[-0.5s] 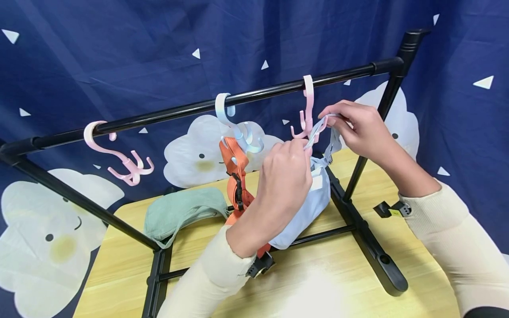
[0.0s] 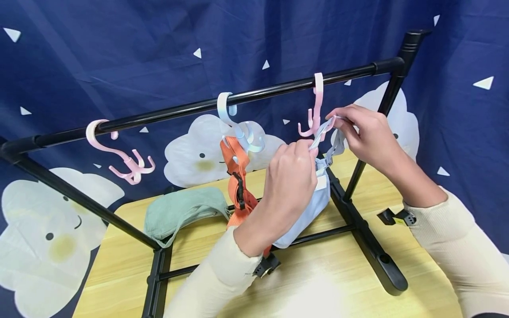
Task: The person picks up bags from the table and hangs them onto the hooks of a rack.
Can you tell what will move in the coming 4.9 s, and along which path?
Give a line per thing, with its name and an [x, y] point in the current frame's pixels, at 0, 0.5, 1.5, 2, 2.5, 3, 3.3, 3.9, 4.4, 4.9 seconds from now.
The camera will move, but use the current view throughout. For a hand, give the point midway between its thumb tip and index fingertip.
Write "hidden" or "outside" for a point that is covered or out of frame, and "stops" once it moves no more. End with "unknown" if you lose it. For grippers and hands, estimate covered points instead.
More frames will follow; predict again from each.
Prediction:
light blue bag: [312, 201] [311, 202] [310, 200] [309, 200] [306, 201] [304, 203] [303, 204] [283, 198] stops
left hand: [311, 145] [313, 146] [310, 144] [305, 144] [299, 147] [301, 157] [299, 163] [281, 170] [262, 174] [239, 181]
right hand: [332, 116] [336, 119] [346, 118] [348, 118] [349, 116] [347, 120] [346, 123] [334, 134] [322, 143] [305, 155]

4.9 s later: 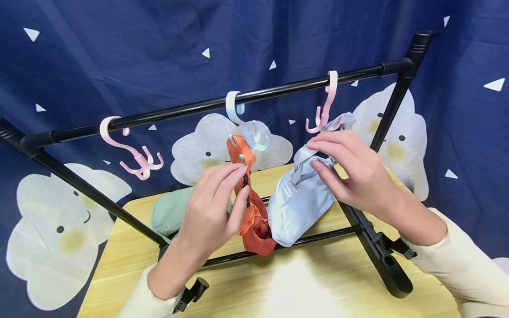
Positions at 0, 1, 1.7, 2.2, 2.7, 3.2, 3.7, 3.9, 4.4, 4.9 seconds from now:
left hand: [245, 178] [216, 189] [197, 198] [186, 202] [181, 207] [176, 212] [175, 215] [175, 216] [177, 218] [180, 218]
right hand: [311, 154] [266, 179] [235, 200] [211, 218] [197, 220] [188, 226] [182, 230] [181, 231] [192, 221] [205, 219]

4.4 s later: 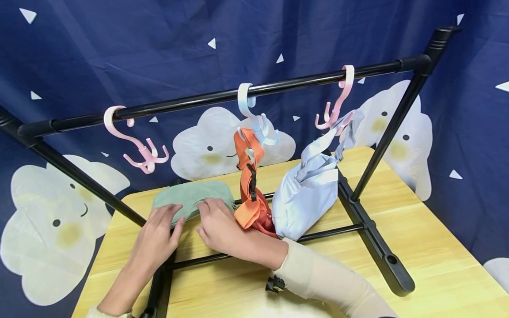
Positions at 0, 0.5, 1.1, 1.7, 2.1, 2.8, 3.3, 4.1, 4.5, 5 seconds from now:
left hand: [179, 214] [182, 213] [186, 212] [189, 210] [188, 210] [189, 213] [189, 214] [185, 213] stops
right hand: [194, 217] [207, 215] [215, 210] [216, 207] [215, 206] [214, 211] [214, 211] [204, 206] [200, 206] [195, 205]

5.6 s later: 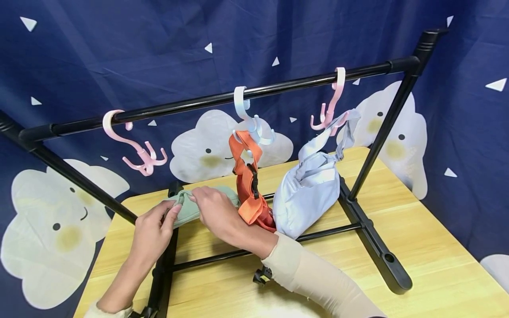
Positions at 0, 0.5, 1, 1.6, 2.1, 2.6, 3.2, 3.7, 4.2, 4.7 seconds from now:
green bag: [189, 206] [189, 207] [188, 209] [186, 211] [185, 211] [183, 211] [182, 210] [189, 226] [188, 220] [185, 226]
left hand: [177, 208] [172, 204] [169, 203] [163, 201] [159, 195] [156, 196] [147, 194] [141, 191] [140, 185] [134, 182]
right hand: [191, 202] [191, 197] [190, 193] [187, 185] [187, 179] [184, 176] [180, 172] [177, 168] [177, 160] [174, 155]

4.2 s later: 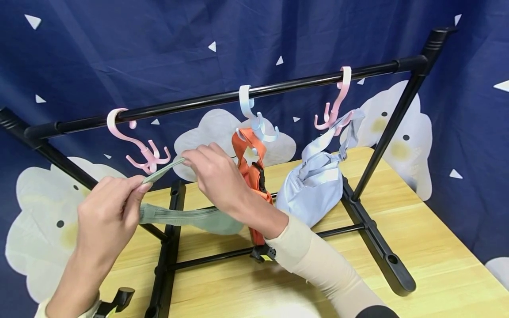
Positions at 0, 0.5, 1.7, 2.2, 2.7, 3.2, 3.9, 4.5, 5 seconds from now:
green bag: [191, 219] [188, 225] [171, 228] [168, 227] [169, 226] [171, 227] [171, 232] [167, 237] [164, 239]
left hand: [143, 184] [138, 180] [124, 169] [122, 164] [123, 165] [128, 172] [127, 179] [121, 182] [116, 183]
right hand: [180, 159] [177, 154] [166, 142] [162, 136] [162, 137] [165, 144] [165, 153] [163, 160] [160, 164]

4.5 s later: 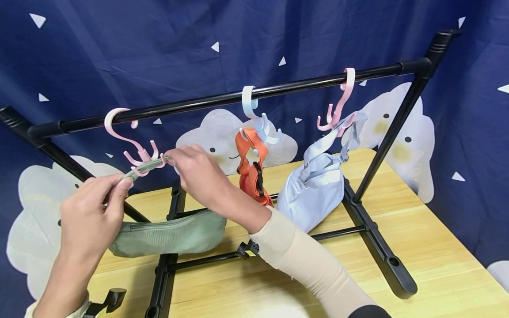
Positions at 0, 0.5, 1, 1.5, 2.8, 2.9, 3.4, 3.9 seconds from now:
green bag: [169, 237] [166, 238] [165, 242] [168, 244] [177, 245] stops
left hand: [124, 181] [118, 182] [116, 184] [120, 187] [119, 195] stops
right hand: [165, 160] [162, 164] [159, 169] [164, 174] [187, 180] [188, 179] [191, 179] [193, 179]

